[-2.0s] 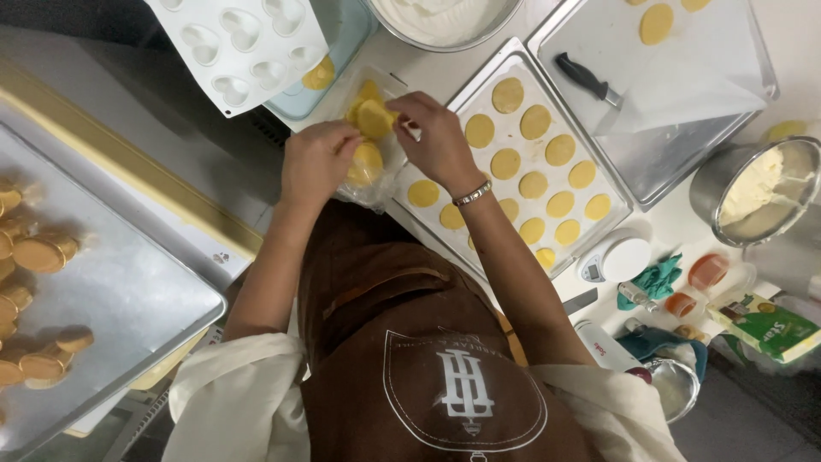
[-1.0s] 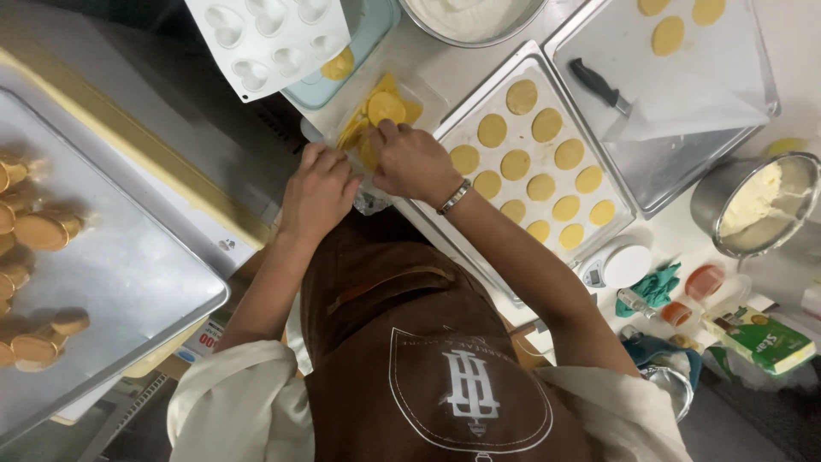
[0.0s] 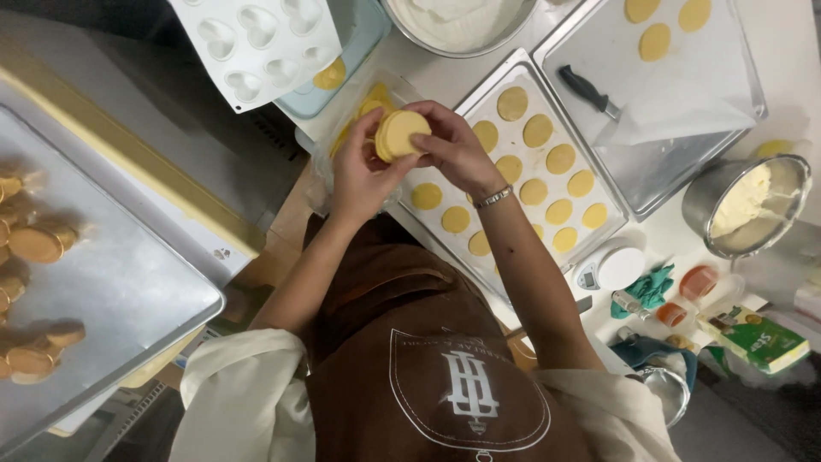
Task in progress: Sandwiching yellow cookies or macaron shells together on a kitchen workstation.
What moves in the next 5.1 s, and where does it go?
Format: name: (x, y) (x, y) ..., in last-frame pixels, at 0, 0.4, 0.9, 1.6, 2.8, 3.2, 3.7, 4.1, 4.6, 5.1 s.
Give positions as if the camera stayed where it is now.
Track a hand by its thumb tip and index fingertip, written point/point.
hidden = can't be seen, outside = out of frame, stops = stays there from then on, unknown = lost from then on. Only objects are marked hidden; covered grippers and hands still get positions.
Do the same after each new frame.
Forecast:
stack of yellow dough discs: (402, 133) (446, 145) (602, 130) (636, 84) (603, 88) (607, 89) (617, 84) stops
left hand: (409, 154)/(384, 112) (422, 103)/(470, 111) (612, 84)/(605, 117) (656, 47)/(636, 80) (594, 63)/(583, 79) (604, 64)/(592, 82) (614, 61)/(605, 78) (613, 61)/(610, 75) (614, 64)/(612, 72) (600, 75)/(603, 72)
right hand: (415, 135)/(403, 113) (463, 165)/(477, 134) (597, 155)/(633, 101) (644, 110)/(668, 65) (612, 96)/(639, 52) (612, 101)/(637, 58) (616, 94)/(642, 55) (621, 88)/(647, 52) stops

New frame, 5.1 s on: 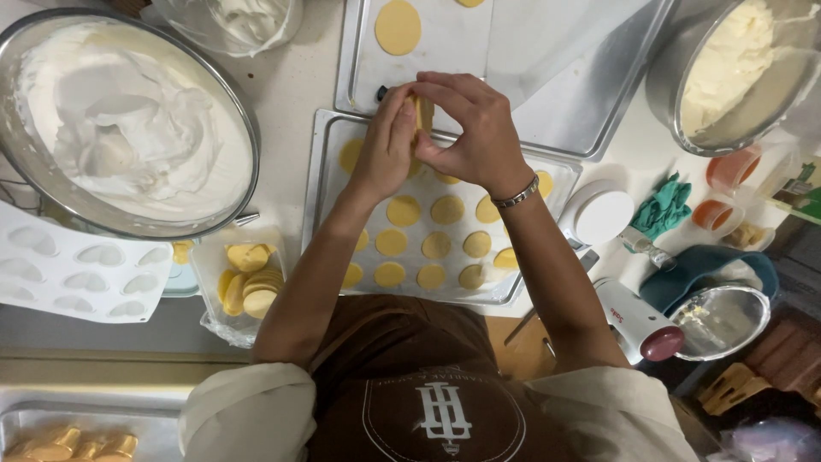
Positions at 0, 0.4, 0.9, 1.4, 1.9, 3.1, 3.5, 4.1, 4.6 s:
stack of yellow dough discs: (422, 114) (419, 113) (421, 106) (376, 178) (287, 328) (211, 341) (214, 333) stops
left hand: (406, 105)/(417, 84) (395, 97)/(399, 71) (408, 112)/(414, 93) (378, 200)/(379, 168) (308, 331)/(295, 302) (228, 355)/(221, 342) (234, 343)/(230, 331) (231, 342)/(210, 325) (228, 345)/(213, 325)
right hand: (419, 131)/(416, 86) (432, 118)/(441, 76) (428, 129)/(431, 88) (394, 199)/(384, 163) (308, 337)/(280, 327) (241, 343)/(194, 337) (235, 334)/(201, 328) (229, 318)/(209, 304) (231, 319)/(216, 302)

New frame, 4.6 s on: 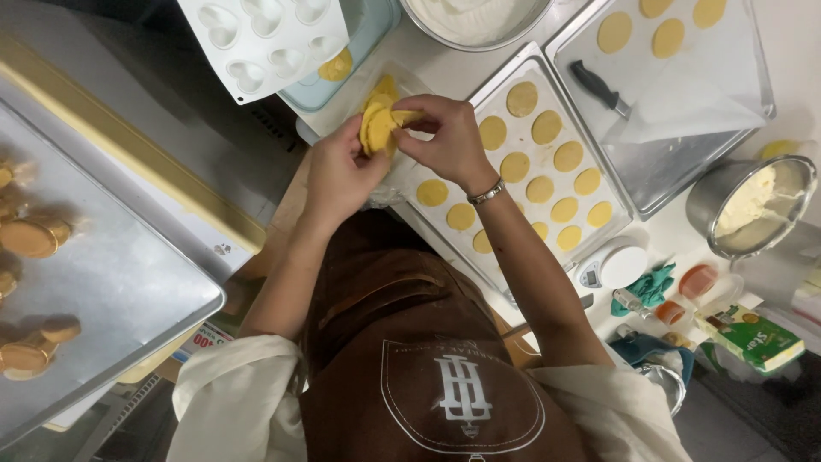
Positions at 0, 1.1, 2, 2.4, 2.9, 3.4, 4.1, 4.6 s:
stack of yellow dough discs: (377, 128) (376, 134) (373, 141) (344, 124) (230, 56) (206, 35) (169, 5) (363, 110)
broken yellow dough piece: (407, 117) (406, 120) (401, 127) (410, 97) (414, 68) (337, 37) (337, 22) (337, 22)
left hand: (390, 149)/(385, 123) (385, 153)/(378, 123) (381, 157)/(377, 134) (338, 144)/(338, 114) (222, 69)/(230, 48) unknown
right hand: (397, 132)/(397, 107) (398, 129)/(398, 110) (393, 138)/(391, 119) (402, 108)/(396, 98) (398, 81)/(395, 68) (337, 51)/(326, 34) (351, 39)/(335, 20) (378, 160)/(372, 99)

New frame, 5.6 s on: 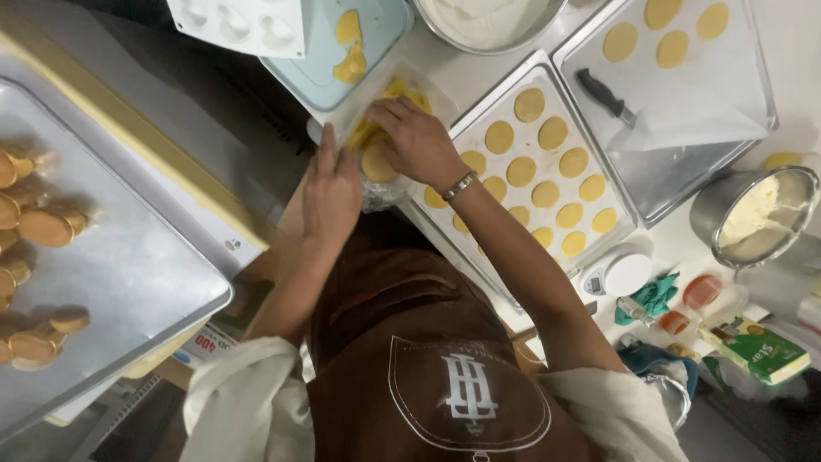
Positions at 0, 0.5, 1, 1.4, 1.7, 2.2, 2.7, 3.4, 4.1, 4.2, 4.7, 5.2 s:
small stack of yellow dough discs: (364, 132) (363, 134) (379, 128) (523, 145) (616, 142) (562, 133) (578, 115) (661, 90) (724, 78) (723, 78) (673, 101) (710, 70)
yellow dough disc: hidden hidden hidden hidden hidden hidden hidden hidden hidden hidden (748, 63) (755, 47)
white parchment sheet: (672, 74) (672, 74) (672, 74) (672, 74) (672, 74) (672, 74) (687, 80) (675, 95) (767, 54) stops
left hand: (354, 169)/(349, 160) (357, 155)/(348, 139) (375, 145)/(363, 133) (512, 163)/(526, 120) (591, 163)/(610, 131) (563, 136)/(563, 123) (573, 103)/(576, 103) (665, 66)/(667, 83) (730, 65)/(723, 75) (729, 65)/(722, 74) (684, 82)/(674, 86) (708, 63)/(701, 67)
right hand: (382, 148)/(369, 111) (378, 138)/(370, 122) (386, 156)/(381, 103) (522, 173)/(546, 115) (619, 167)/(657, 118) (652, 94)/(686, 58) (653, 113)/(662, 101) (658, 156)/(663, 157) (716, 94)/(755, 68) (716, 93)/(752, 67) (718, 74)/(764, 57) (713, 91)/(748, 62)

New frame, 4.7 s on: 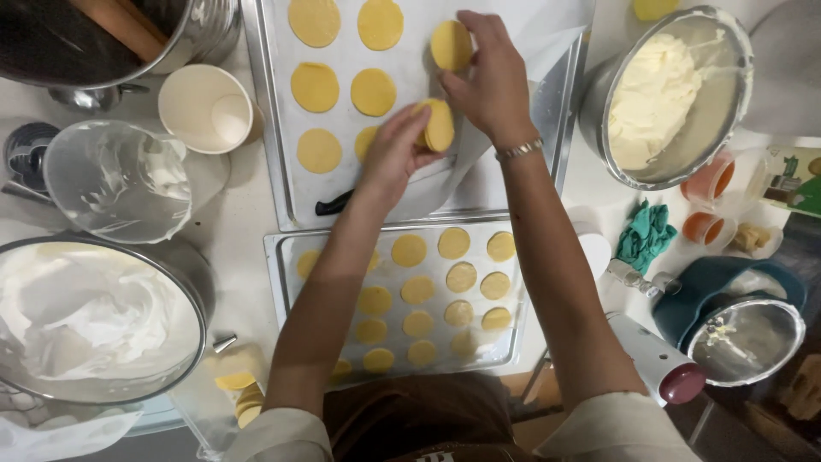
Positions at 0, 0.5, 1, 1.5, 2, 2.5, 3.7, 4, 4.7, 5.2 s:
small stack of yellow dough discs: (436, 124) (415, 104) (423, 111) (427, 112) (424, 116) (402, 114) (386, 139) (422, 135) (413, 128) (379, 141)
yellow dough disc: (450, 46) (433, 41) stops
yellow dough disc: hidden hidden hidden hidden hidden (434, 107) (434, 82) stops
white parchment sheet: (417, 92) (417, 92) (417, 92) (417, 92) (417, 92) (417, 92) (417, 92) (429, 113) (434, 115) (448, 129)
left hand: (420, 110)/(427, 100) (408, 97)/(419, 82) (430, 121)/(428, 92) (433, 127)/(430, 89) (433, 130)/(429, 87) (409, 125)/(408, 92) (397, 140)/(380, 117) (427, 133)/(425, 118) (412, 131)/(410, 118) (379, 139)/(371, 120)
right hand: (442, 72)/(462, 17) (434, 131)/(431, 78) (431, 132)/(432, 75) (436, 130)/(432, 77) (438, 135)/(429, 82) (444, 126)/(433, 83) (433, 115)/(452, 56) (477, 170)/(468, 154) (459, 186)/(452, 177) (433, 159)/(438, 125)

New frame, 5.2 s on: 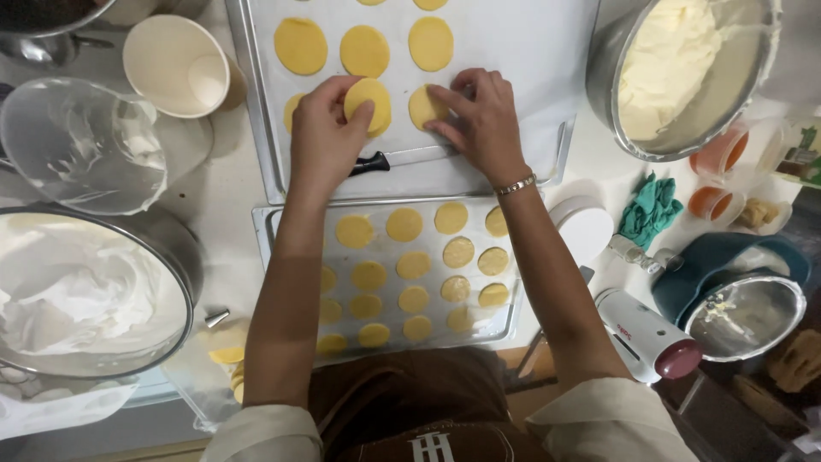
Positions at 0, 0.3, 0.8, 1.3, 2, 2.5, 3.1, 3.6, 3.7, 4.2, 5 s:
small stack of yellow dough discs: (367, 105) (410, 109) (484, 8) (421, 92) hidden hidden hidden hidden hidden hidden hidden
yellow dough disc: hidden hidden hidden hidden (247, 395) (245, 385) (229, 419) (221, 410) (213, 412) (227, 408) (444, 125)
yellow dough disc: hidden hidden hidden hidden hidden hidden hidden (235, 414) (231, 416) (255, 379) (486, 51)
left hand: (370, 105)/(360, 84) (396, 107)/(396, 92) (431, 203)/(427, 183) (283, 410)/(276, 400) (226, 371)/(208, 362) (255, 398)/(226, 382) (253, 428)/(212, 406) (231, 424)/(217, 411) (216, 425)/(212, 412) (228, 420)/(229, 393) (435, 126)/(429, 111)
right hand: (428, 127)/(433, 90) (451, 110)/(445, 86) outside (358, 236)/(353, 236) (257, 413)/(246, 412) (260, 405)/(241, 385) (253, 418)/(210, 412) (252, 415)/(215, 406) (254, 418)/(215, 406) (268, 377)/(262, 366) (499, 62)/(504, 52)

